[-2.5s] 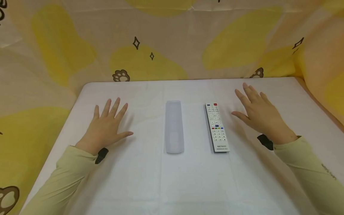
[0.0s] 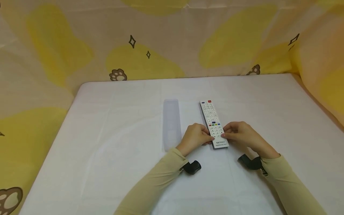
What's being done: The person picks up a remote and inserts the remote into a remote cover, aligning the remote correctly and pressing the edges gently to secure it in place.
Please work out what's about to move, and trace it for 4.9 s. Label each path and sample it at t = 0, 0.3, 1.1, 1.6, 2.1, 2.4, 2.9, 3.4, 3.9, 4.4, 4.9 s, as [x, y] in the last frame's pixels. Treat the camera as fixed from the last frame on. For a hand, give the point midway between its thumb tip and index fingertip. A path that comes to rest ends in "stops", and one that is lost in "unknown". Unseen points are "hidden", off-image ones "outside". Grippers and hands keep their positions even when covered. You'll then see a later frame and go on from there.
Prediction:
white and purple remote control: [214, 123] [214, 120] [216, 112] [216, 112] [216, 111] [217, 111] [217, 109] [217, 109] [215, 112] [215, 114] [213, 119]
left hand: [211, 138] [210, 135] [210, 127] [211, 128] [215, 126] [217, 126] [215, 123] [212, 123] [210, 124] [211, 124] [210, 127]
right hand: [220, 135] [220, 132] [222, 125] [221, 125] [217, 126] [215, 128] [216, 127] [218, 127] [218, 127] [219, 129] [218, 132]

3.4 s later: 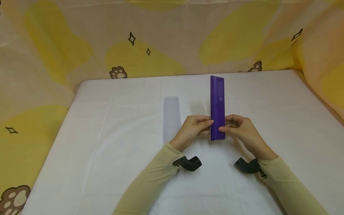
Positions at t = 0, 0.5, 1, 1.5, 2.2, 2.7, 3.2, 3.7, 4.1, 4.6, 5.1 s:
white and purple remote control: [217, 108] [215, 110] [215, 113] [214, 118] stops
left hand: [212, 121] [210, 122] [211, 123] [210, 125] [208, 128] [208, 129] [207, 129] [203, 128] [186, 124] [167, 123] [160, 128]
right hand: [218, 125] [219, 126] [220, 128] [218, 130] [217, 131] [217, 131] [218, 130] [216, 127] [206, 126] [193, 128] [183, 130]

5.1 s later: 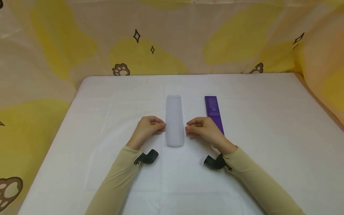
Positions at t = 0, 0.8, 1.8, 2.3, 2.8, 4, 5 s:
translucent silicone remote cover: [175, 119] [178, 121] [180, 123] [180, 124] [180, 122] [184, 122] [179, 123]
left hand: [162, 125] [169, 130] [175, 126] [180, 122] [176, 120] [177, 120] [169, 126]
right hand: [185, 128] [185, 130] [183, 129] [181, 131] [184, 126] [190, 122] [191, 122]

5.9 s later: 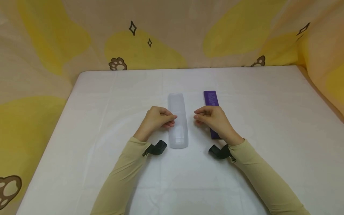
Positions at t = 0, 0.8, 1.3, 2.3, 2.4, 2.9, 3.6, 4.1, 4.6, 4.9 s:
white and purple remote control: [213, 105] [213, 105] [217, 114] [217, 114] [217, 114] [220, 117] [217, 118] [212, 121] stops
left hand: [173, 119] [204, 123] [208, 122] [208, 123] [208, 123] [211, 128] [182, 118] [166, 116] [170, 118] [175, 119]
right hand: [193, 115] [220, 115] [221, 119] [216, 122] [216, 122] [213, 121] [211, 122] [209, 125] stops

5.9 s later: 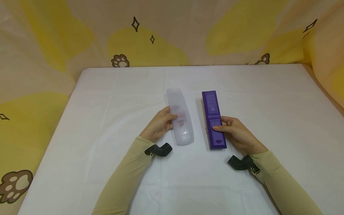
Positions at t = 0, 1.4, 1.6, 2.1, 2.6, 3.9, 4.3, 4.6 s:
white and purple remote control: [213, 119] [214, 120] [211, 123] [209, 127] [208, 129] [206, 133] [205, 130] [204, 128]
translucent silicone remote cover: [180, 116] [174, 95] [173, 95] [174, 94] [177, 95] [183, 95] [183, 93] [182, 91]
left hand: [176, 112] [170, 93] [169, 93] [172, 93] [176, 96] [178, 95] stops
right hand: [211, 124] [211, 123] [209, 125] [206, 129] [205, 132] [204, 136] [203, 134] [203, 131]

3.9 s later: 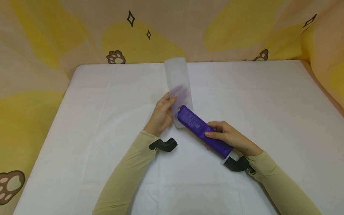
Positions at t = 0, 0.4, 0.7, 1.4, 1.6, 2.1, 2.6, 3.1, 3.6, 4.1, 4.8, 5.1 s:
white and purple remote control: [204, 131] [203, 129] [202, 126] [202, 128] [201, 127] [201, 125] [201, 124] [202, 124] [202, 124] [201, 125] [199, 123] [198, 122]
left hand: [176, 93] [177, 92] [175, 91] [178, 93] [176, 91] [177, 91] [182, 97] [183, 96] [183, 97] [183, 97] [182, 97] [180, 97]
right hand: [202, 134] [202, 132] [201, 129] [201, 129] [201, 129] [201, 127] [200, 127] [201, 125] [201, 125] [200, 125] stops

